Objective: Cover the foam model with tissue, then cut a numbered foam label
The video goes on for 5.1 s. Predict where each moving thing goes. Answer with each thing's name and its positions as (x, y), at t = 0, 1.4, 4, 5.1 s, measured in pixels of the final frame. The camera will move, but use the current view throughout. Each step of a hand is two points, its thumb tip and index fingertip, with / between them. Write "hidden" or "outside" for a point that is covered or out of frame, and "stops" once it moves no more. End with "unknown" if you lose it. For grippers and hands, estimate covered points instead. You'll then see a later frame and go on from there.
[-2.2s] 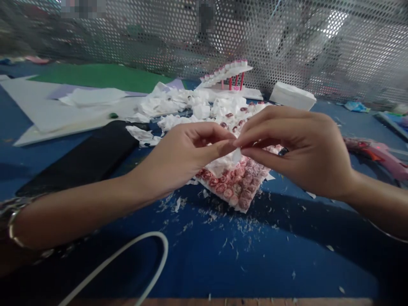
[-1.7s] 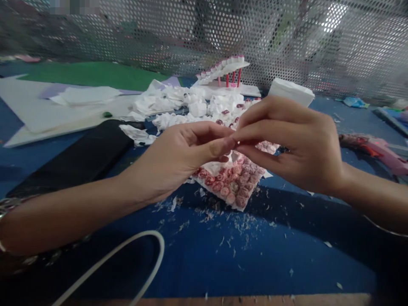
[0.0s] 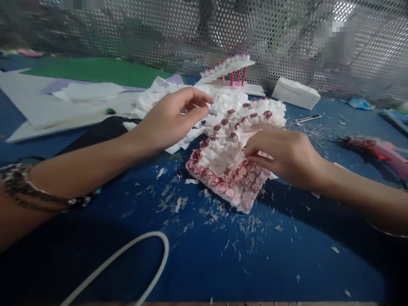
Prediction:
left hand: (206, 108)/(212, 103) (226, 171)/(234, 161) (216, 176)/(237, 159) (227, 149)/(226, 111)
right hand: (249, 152)/(250, 162) (246, 153)/(252, 157) (263, 162)/(250, 167) (272, 179)/(270, 181)

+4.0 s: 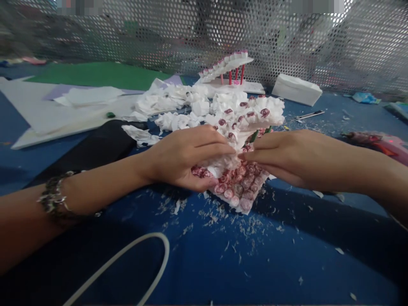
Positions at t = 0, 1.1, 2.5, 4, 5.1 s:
foam model with pink roses and white tissue: (240, 153) (237, 148) (233, 147) stops
small white tissue wad: hidden hidden (321, 150) (241, 144) (236, 145)
left hand: (214, 177)/(235, 159) (226, 149)/(224, 110) (325, 166)/(297, 165) (214, 144)/(211, 156) (213, 145)/(206, 162)
right hand: (262, 161)/(249, 167) (272, 179)/(271, 180) (343, 147)/(335, 156) (246, 144)/(247, 150) (243, 144)/(237, 148)

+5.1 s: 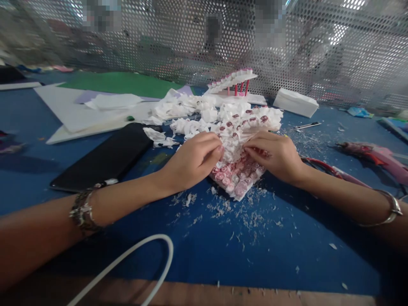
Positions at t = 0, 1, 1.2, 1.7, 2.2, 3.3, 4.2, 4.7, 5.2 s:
small white tissue piece: hidden hidden hidden (237, 157) hidden (242, 145) (241, 145) hidden hidden
left hand: (222, 147)/(215, 162) (226, 147)/(220, 161) (238, 161)/(234, 178) (242, 163)/(231, 182) (239, 167)/(227, 184) (221, 151)/(212, 160) (222, 154)/(213, 161) stops
right hand: (247, 148)/(241, 152) (255, 144)/(242, 141) (239, 170)/(230, 161) (248, 156)/(248, 164) (241, 173)/(243, 178) (249, 144)/(248, 152) (247, 144)/(247, 151) (251, 146)/(249, 154) (247, 150)/(247, 156)

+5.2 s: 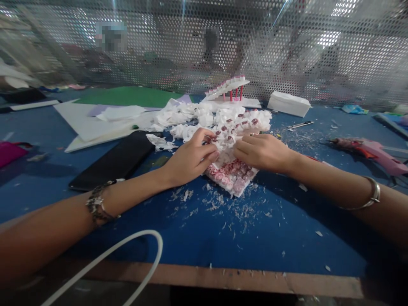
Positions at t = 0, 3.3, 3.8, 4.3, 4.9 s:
foam model with pink roses and white tissue: (232, 153) (242, 164) stops
pink hot glue gun: (372, 152) (374, 127) (352, 124) (301, 132) (298, 133)
right hand: (238, 149)/(241, 155) (366, 135)/(383, 147) (347, 137)/(361, 136) (301, 151)/(315, 126) (301, 150)/(309, 127)

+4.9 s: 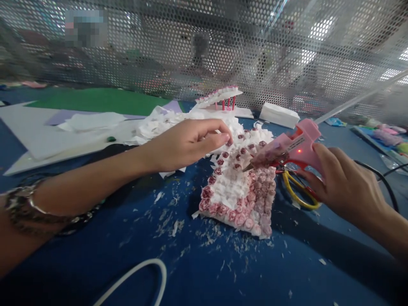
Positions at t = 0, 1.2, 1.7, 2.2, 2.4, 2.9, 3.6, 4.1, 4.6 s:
pink hot glue gun: (293, 149) (297, 145) (300, 143) (300, 142) (306, 141) (300, 146) (300, 145) (339, 145) (338, 148)
left hand: (228, 137)/(227, 146) (230, 147)/(226, 151) (227, 150)/(222, 144) (226, 155)/(223, 145) (226, 153)/(223, 144) (224, 157)/(222, 145) (224, 149)/(223, 143) (234, 146)/(239, 122) unknown
right hand: (301, 170)/(308, 148) (307, 167)/(307, 145) (300, 169)/(312, 138) (306, 167)/(310, 135) (311, 166)/(315, 135) (310, 170)/(312, 140) (311, 166)/(317, 142) (334, 153)/(345, 158) (276, 172)/(275, 143)

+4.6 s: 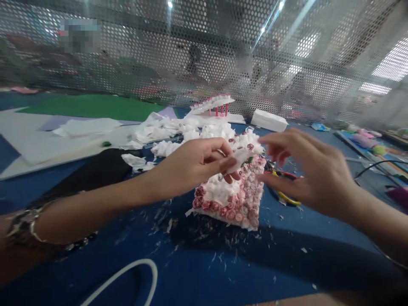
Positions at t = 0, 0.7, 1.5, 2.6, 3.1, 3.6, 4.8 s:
pink hot glue gun: (318, 150) (308, 158) stops
white tissue strip: (228, 153) (237, 157) (239, 170) (234, 173) hidden hidden hidden
right hand: (259, 169)/(258, 145) (247, 152)/(244, 167) (244, 171)/(244, 175) (242, 175)/(239, 177) (240, 171)/(235, 167) (243, 168)/(242, 175) (245, 168)/(239, 170)

